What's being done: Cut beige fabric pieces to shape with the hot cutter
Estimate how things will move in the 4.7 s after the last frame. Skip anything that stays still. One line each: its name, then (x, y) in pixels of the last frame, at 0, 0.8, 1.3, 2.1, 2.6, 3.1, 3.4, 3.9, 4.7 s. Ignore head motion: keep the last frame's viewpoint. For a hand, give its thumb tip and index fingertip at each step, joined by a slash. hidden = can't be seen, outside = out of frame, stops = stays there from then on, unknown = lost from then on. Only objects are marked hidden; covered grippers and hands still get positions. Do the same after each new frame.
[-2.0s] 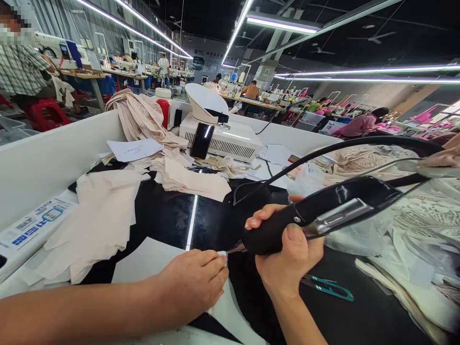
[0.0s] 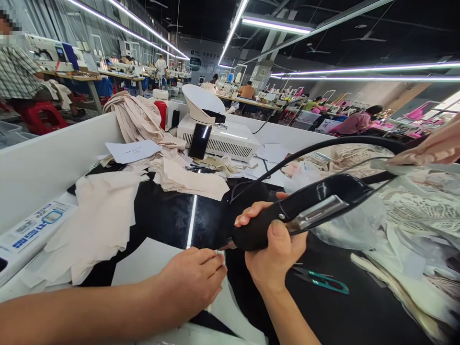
black hot cutter: (302, 209) (302, 209) (414, 276) (429, 293) (426, 291) (419, 293) (427, 306) (427, 306) (412, 303)
pale beige fabric piece: (181, 282) (178, 280) (163, 262) (164, 261) (165, 262) (164, 262) (163, 260) stops
left hand: (223, 279)/(223, 268) (221, 277)/(223, 266) (225, 282)/(229, 276) (238, 318)/(236, 301) (240, 320)/(237, 302) (238, 319)/(237, 302) (236, 315)/(235, 299) (232, 306)/(232, 298) (227, 302)/(222, 293)
right hand: (267, 211)/(276, 208) (263, 210)/(279, 199) (327, 253)/(358, 242) (334, 271)/(366, 252) (335, 272)/(365, 253) (331, 270)/(362, 257) (336, 279)/(364, 263) (332, 279)/(360, 263) (332, 275)/(358, 257)

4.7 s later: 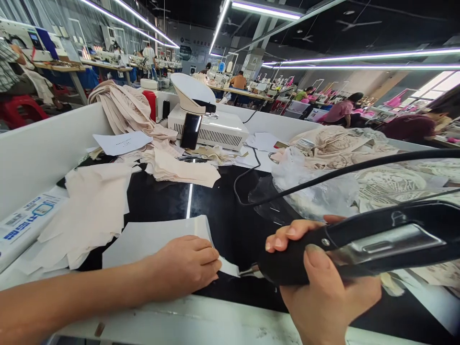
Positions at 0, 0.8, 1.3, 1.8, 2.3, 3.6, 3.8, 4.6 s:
black hot cutter: (359, 246) (327, 221) (323, 220) (340, 228) (343, 236) (346, 226) (339, 215) (328, 210)
pale beige fabric piece: (162, 241) (161, 241) (161, 241) (161, 240) (162, 239) (202, 242) (202, 245) (189, 259)
left hand: (219, 274)/(214, 267) (219, 273)/(213, 269) (218, 270)/(211, 270) (219, 270)/(210, 271) (218, 267)/(209, 270) (200, 238)/(201, 245) (198, 243)/(197, 251) (217, 260)/(229, 246)
right hand: (300, 232)/(324, 218) (271, 215)/(297, 203) (273, 215)/(299, 204) (281, 219)/(309, 208) (281, 227)/(305, 212) (299, 211)/(323, 208) (300, 202)/(316, 208) (291, 202)/(305, 204)

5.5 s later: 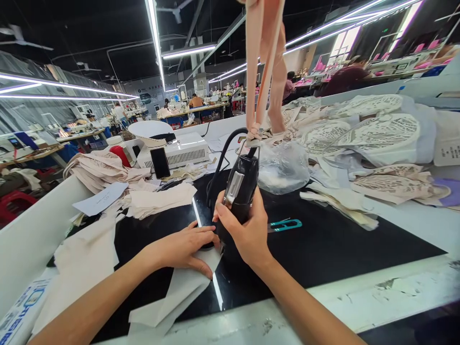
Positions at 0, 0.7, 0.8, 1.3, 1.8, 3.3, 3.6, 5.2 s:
pale beige fabric piece: (183, 287) (183, 287) (182, 288) (183, 287) (182, 288) (195, 277) (185, 282) (185, 289)
left hand: (215, 280)/(219, 253) (216, 278)/(218, 259) (219, 279)/(218, 259) (217, 280)/(217, 260) (212, 279)/(219, 259) (195, 275)/(203, 278) (188, 274)/(198, 274) (192, 254)/(200, 254)
right hand: (215, 202)/(227, 197) (212, 202)/(225, 195) (216, 199)/(229, 193) (215, 201)/(226, 197) (211, 208)/(223, 197) (211, 205)/(227, 196) (203, 209)/(218, 193) unknown

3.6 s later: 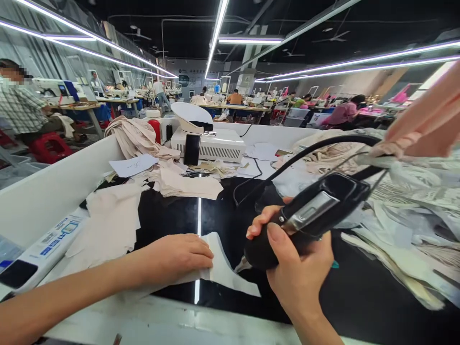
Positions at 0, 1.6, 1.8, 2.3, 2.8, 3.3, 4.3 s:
black hot cutter: (308, 218) hidden (296, 201) (265, 191) (263, 190) (272, 195) (286, 202)
pale beige fabric piece: (199, 271) (193, 276) (194, 276) (193, 274) (189, 271) stops
left hand: (204, 264)/(213, 269) (207, 247)/(215, 250) (205, 249)/(216, 249) (206, 249)/(217, 247) (204, 248)/(216, 247) (203, 248)/(213, 251) (200, 246)/(214, 250)

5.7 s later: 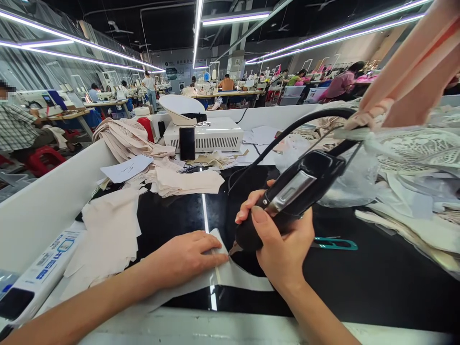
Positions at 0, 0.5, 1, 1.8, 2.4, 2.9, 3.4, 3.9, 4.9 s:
black hot cutter: (289, 198) hidden hidden hidden hidden hidden hidden (288, 202) (319, 179)
pale beige fabric piece: (198, 275) (202, 274) (201, 263) (195, 263) (193, 263) (193, 264) (192, 264) (193, 264) (205, 268)
left hand: (214, 258)/(227, 258) (215, 258)/(230, 259) (227, 275)/(234, 279) (235, 284)/(239, 279) (234, 283)/(241, 279) (236, 285)/(241, 279) (235, 283)/(240, 279) (235, 286)/(240, 279) (207, 238)/(209, 241)
right hand: (247, 202)/(267, 197) (276, 210)/(303, 192) (305, 237)/(328, 217) (303, 230)/(326, 210) (270, 217)/(295, 201) (265, 212)/(292, 196) (265, 207)/(292, 193) (258, 205)/(284, 192) (320, 203)/(312, 184)

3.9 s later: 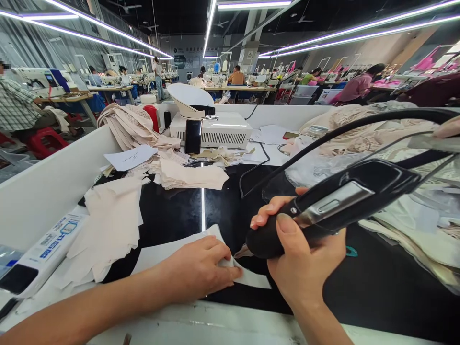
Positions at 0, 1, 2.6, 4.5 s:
black hot cutter: hidden (337, 184) (329, 178) (329, 178)
pale beige fabric piece: (193, 256) (203, 260) (189, 267) (190, 265)
teal thread snips: (350, 251) hidden (245, 248) (307, 264)
left hand: (233, 280)/(238, 273) (207, 232)/(209, 235) (223, 229)/(212, 230) (218, 221)/(208, 227)
right hand: (269, 205)/(297, 194) (328, 207)/(321, 188) (243, 249)/(229, 240) (305, 277)/(294, 258)

